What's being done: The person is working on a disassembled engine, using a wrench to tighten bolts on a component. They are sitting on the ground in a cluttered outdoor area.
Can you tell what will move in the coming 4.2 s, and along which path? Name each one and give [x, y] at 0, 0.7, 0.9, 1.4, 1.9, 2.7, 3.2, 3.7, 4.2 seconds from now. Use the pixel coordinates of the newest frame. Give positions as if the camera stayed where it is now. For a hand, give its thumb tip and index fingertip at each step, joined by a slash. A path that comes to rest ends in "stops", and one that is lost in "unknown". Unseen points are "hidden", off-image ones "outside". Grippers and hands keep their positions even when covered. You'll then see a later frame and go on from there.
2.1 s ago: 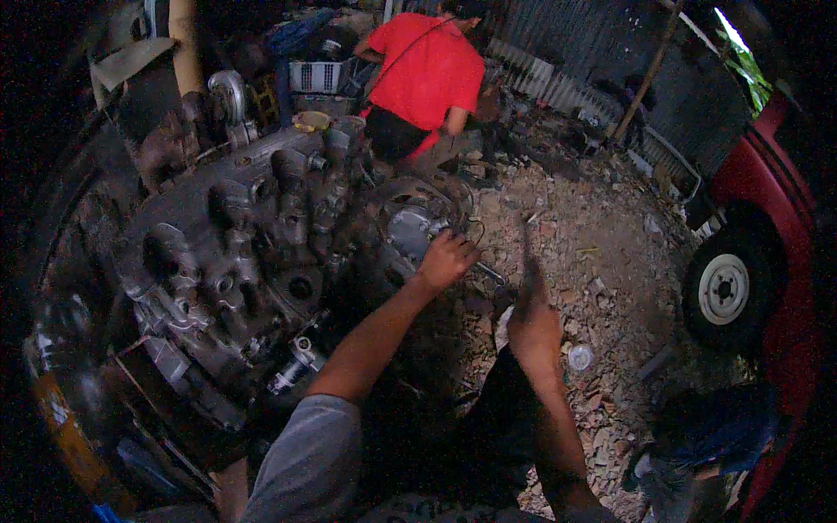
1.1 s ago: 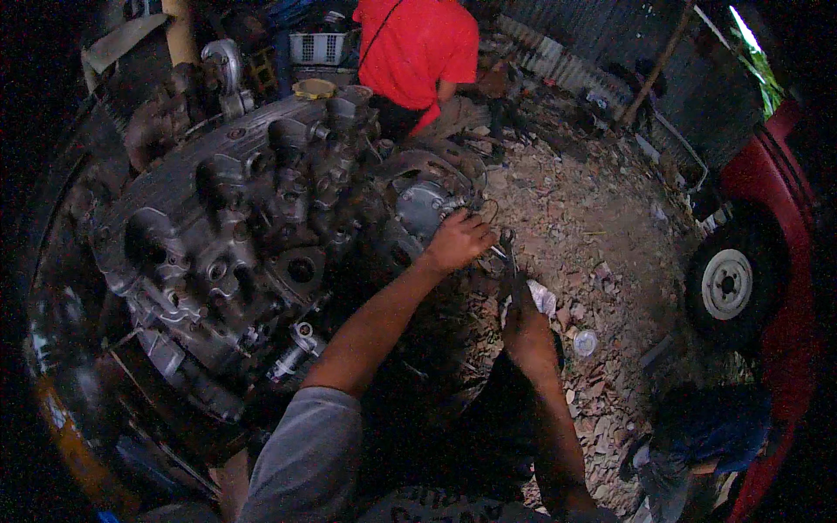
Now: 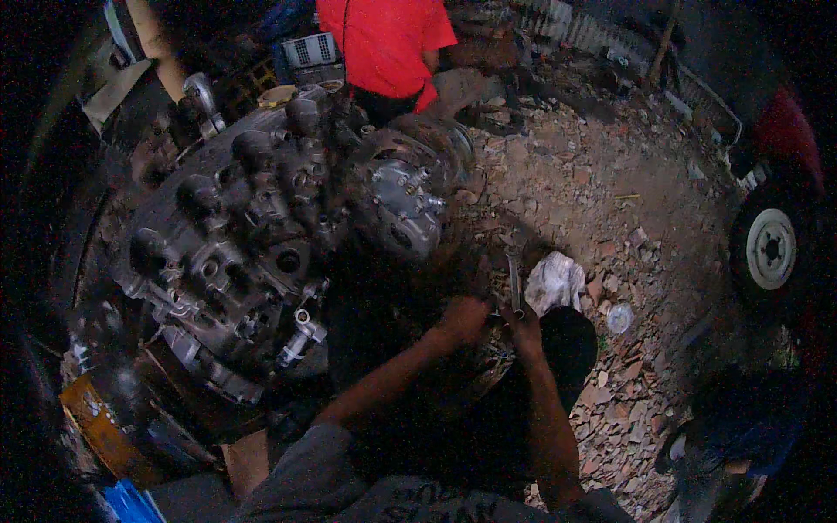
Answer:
left hand: [479, 328]/[483, 312] [417, 189]/[405, 182] [410, 192]/[401, 184] [417, 192]/[401, 179] [414, 214]/[399, 191] [408, 221]/[396, 202] [415, 216]/[406, 199] [415, 213]/[407, 194] [417, 213]/[408, 190]
right hand: [507, 309]/[509, 307] [499, 305]/[507, 304] [495, 316]/[503, 316] [497, 341]/[505, 343] [477, 325]/[484, 327] [467, 320]/[471, 321] [467, 321]/[470, 322] [472, 318]/[475, 318] [474, 310]/[476, 309]

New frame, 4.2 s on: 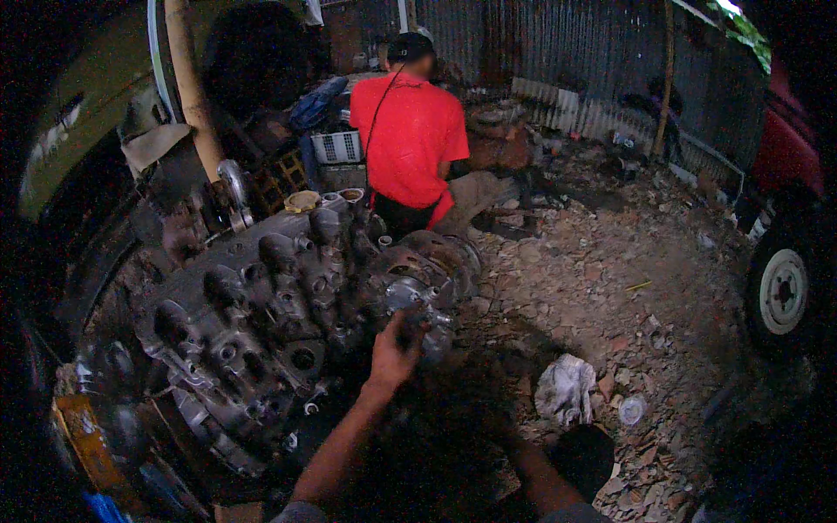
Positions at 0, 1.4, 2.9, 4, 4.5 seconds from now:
small metal bolt: hidden [485, 381] [480, 386] [460, 376] [463, 376]
left hand: [424, 328]/[416, 306] [480, 396]/[477, 380] [478, 391]/[474, 383] [429, 349]/[433, 351] [456, 377]/[455, 370]
right hand: [481, 414]/[484, 413] [491, 383]/[495, 371] [487, 395]/[489, 383] [463, 375]/[477, 357] [473, 380]/[474, 371]

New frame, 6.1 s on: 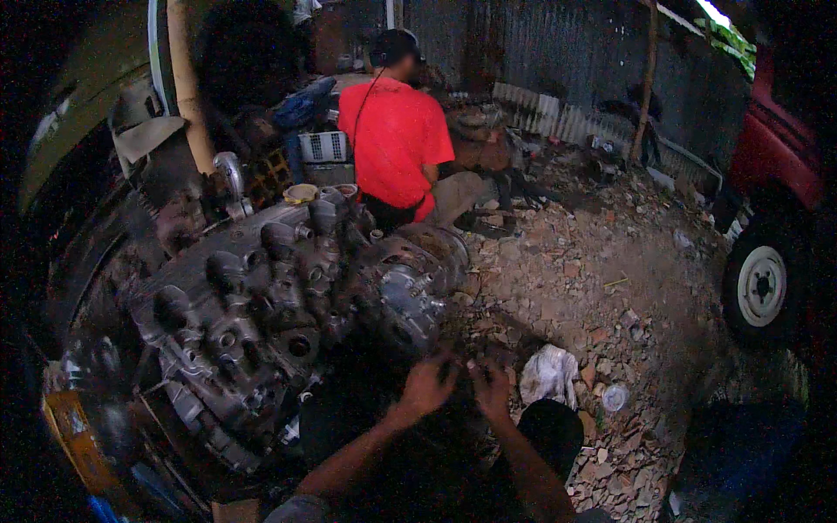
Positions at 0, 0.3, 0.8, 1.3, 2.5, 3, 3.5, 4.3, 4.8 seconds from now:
small metal bolt: [467, 362] [456, 364] [453, 368] [451, 370] [454, 359] [428, 327] [418, 308] stops
left hand: [455, 368]/[453, 353] [451, 368]/[451, 357] [448, 364]/[448, 356] [449, 366]/[450, 359] [455, 359]/[450, 356] [431, 333]/[429, 330] [421, 314]/[415, 310] stops
right hand: [470, 368]/[472, 362] [460, 371]/[465, 361] [456, 373]/[460, 366] [460, 382]/[463, 374] [462, 377]/[468, 367] [466, 366]/[469, 356] [461, 368]/[463, 360] stops

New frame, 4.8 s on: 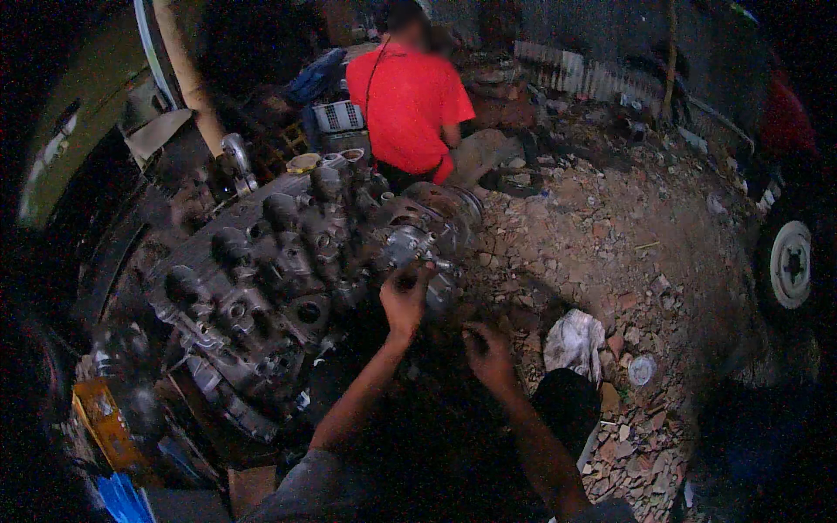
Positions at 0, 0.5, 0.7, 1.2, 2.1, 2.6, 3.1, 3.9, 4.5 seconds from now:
right hand: [467, 336]/[468, 326] [452, 280]/[455, 267] [447, 282]/[446, 267] [449, 281]/[437, 265] [446, 289]/[445, 266] stops

